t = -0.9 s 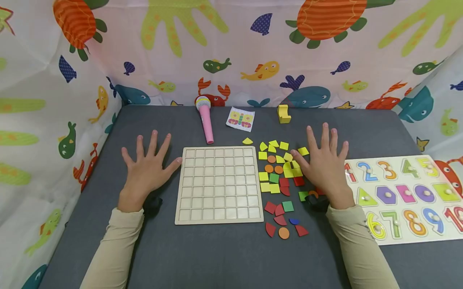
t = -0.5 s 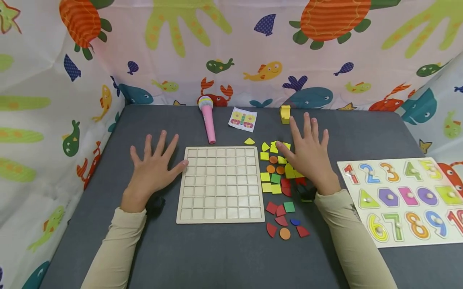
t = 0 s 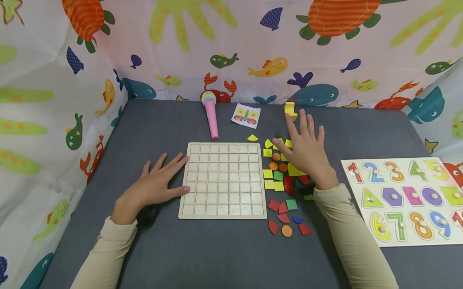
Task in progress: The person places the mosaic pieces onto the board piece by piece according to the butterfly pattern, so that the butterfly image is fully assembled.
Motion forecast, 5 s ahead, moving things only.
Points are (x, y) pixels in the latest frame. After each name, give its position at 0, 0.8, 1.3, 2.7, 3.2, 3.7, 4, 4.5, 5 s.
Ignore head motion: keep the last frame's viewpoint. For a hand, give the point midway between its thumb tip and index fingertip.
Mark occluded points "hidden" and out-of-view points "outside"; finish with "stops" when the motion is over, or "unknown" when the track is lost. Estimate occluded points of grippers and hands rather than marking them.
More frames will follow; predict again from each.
yellow quarter-circle mosaic piece: (252, 138) (252, 138) (252, 138) (252, 138) (252, 138) (253, 135) (250, 129) (226, 136) (202, 143)
left hand: (191, 171) (189, 185) (190, 185) (191, 185) (190, 186) (191, 185) (191, 185) (191, 182) (191, 180)

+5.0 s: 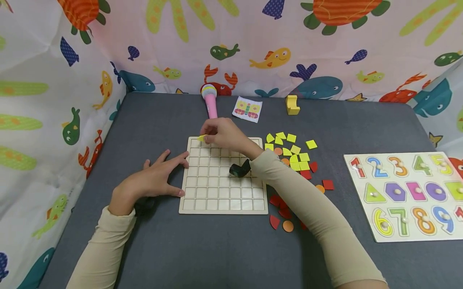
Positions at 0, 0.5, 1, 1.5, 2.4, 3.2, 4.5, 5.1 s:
yellow quarter-circle mosaic piece: (202, 138) (193, 149) stops
yellow square mosaic piece: (292, 138) (292, 138) (292, 138) (292, 138) hidden (292, 138) (239, 133) (209, 145)
right hand: (205, 138) (197, 147) (197, 150) (200, 152) (252, 136) (291, 137) (242, 130) (211, 143)

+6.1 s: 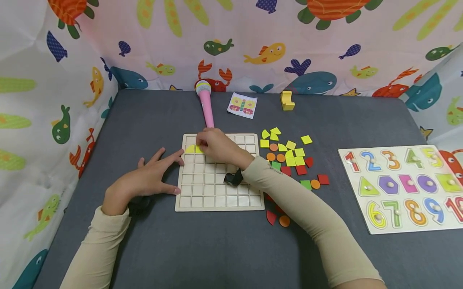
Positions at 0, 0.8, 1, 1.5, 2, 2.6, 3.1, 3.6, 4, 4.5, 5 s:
yellow quarter-circle mosaic piece: (265, 134) (265, 134) (265, 134) (265, 134) (268, 127) (237, 130) (215, 137) (208, 147) stops
right hand: (203, 147) (246, 131) (258, 129) (267, 133) (270, 126) (240, 130) (219, 138) (213, 145) (212, 149) (219, 152) (245, 138)

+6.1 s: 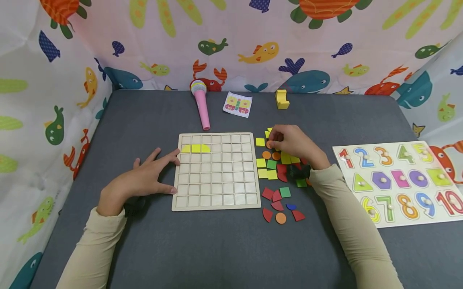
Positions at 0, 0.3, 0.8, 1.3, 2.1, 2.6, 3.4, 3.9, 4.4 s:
orange round mosaic piece: (270, 144) (266, 140) (245, 136) (222, 143) (217, 148) stops
yellow quarter-circle mosaic piece: (272, 130) (272, 130) (272, 130) (272, 130) (272, 130) (273, 130) (273, 130) (276, 126) (251, 126)
right hand: (271, 144) (269, 138) (249, 134) (225, 141) (219, 146) (240, 135) (274, 131) (276, 124) (254, 124)

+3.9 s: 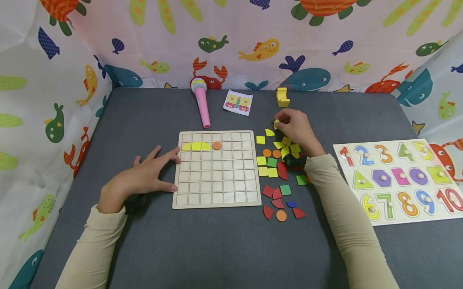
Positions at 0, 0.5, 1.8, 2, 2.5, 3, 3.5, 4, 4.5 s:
yellow quarter-circle mosaic piece: (276, 124) (252, 124) (227, 146) stops
yellow square mosaic piece: (260, 140) (260, 140) (260, 140) (260, 140) (260, 140) (261, 140) (262, 139) (252, 135) (237, 143)
right hand: (276, 122) (255, 122) (230, 144) (239, 138) (274, 129) (263, 138) (264, 139) (255, 133) (239, 141)

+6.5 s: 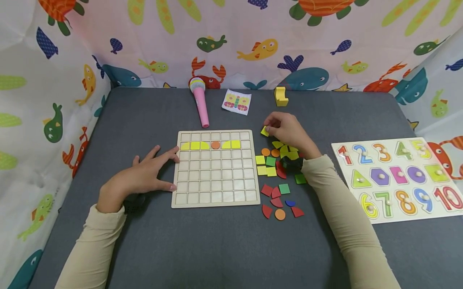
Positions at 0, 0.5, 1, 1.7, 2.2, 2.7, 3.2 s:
yellow quarter-circle mosaic piece: (265, 132) (248, 140) (244, 144) stops
yellow square mosaic piece: (300, 134) (300, 134) (300, 134) (301, 134) (302, 133) (293, 131) (248, 131)
right hand: (267, 128) (249, 136) (245, 144) (277, 131) (299, 135) (293, 129) (250, 130)

